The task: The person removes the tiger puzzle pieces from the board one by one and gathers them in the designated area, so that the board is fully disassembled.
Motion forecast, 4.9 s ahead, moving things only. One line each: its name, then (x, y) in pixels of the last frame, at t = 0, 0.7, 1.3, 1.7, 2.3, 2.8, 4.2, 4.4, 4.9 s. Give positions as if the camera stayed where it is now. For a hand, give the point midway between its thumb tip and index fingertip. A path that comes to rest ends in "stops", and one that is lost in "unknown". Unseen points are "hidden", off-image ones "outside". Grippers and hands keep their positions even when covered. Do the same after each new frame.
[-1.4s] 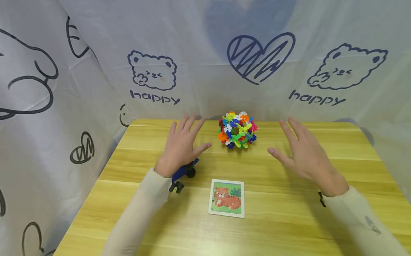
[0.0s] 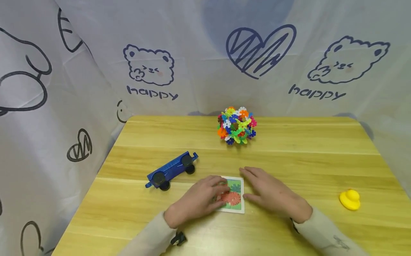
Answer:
right hand: (238, 178) (236, 183) (235, 185) (230, 183) stops

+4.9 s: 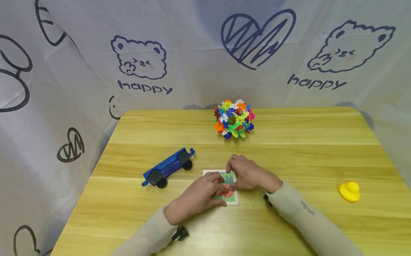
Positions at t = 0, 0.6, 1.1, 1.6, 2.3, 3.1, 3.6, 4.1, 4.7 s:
green puzzle piece with teal leaves: (229, 178) (227, 176) (228, 177) (237, 176) (246, 175) stops
right hand: (226, 178) (226, 173) (226, 174) (233, 172) (242, 172) (243, 169) (230, 181) stops

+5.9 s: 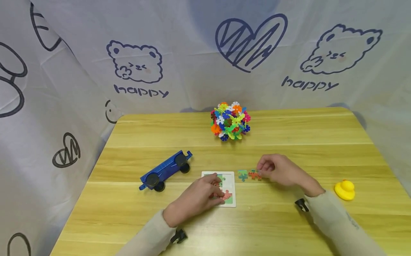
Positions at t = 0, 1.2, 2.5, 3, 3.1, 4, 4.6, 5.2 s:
orange and green corner puzzle piece: (228, 198) (228, 198) (228, 198) (228, 198) (228, 198) (227, 196) (248, 185) (269, 175)
right hand: (255, 170) (254, 169) (231, 187) (227, 193) (227, 194) (226, 191) (245, 180) (265, 169)

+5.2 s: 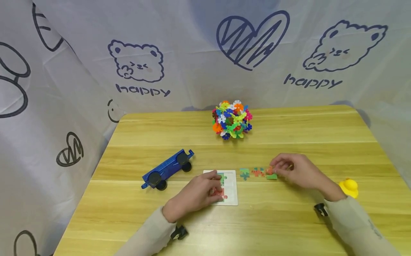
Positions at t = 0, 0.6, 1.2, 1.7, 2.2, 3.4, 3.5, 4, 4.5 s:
right hand: (267, 168) (268, 166) (266, 170) (264, 170) (237, 173) (219, 178) (219, 178) (219, 178) (223, 174)

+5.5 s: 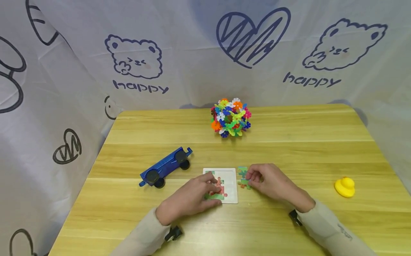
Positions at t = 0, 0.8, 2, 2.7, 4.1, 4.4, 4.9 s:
orange center puzzle piece: (220, 184) (220, 184) (220, 184) (219, 184) (256, 179) (261, 185) (261, 185)
right hand: (244, 179) (244, 185) (218, 182) (218, 182) (253, 172) (257, 178) (257, 181)

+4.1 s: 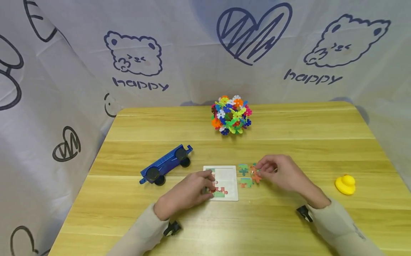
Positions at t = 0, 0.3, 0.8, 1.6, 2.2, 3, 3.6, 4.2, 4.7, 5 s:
green and orange edge puzzle piece: (220, 193) (220, 193) (220, 193) (220, 193) (220, 193) (220, 193) (220, 193) (217, 192) (226, 188) (242, 185)
right hand: (253, 169) (258, 176) (258, 179) (256, 181) (230, 186) (221, 190) (221, 191) (220, 189) (227, 183) (242, 180)

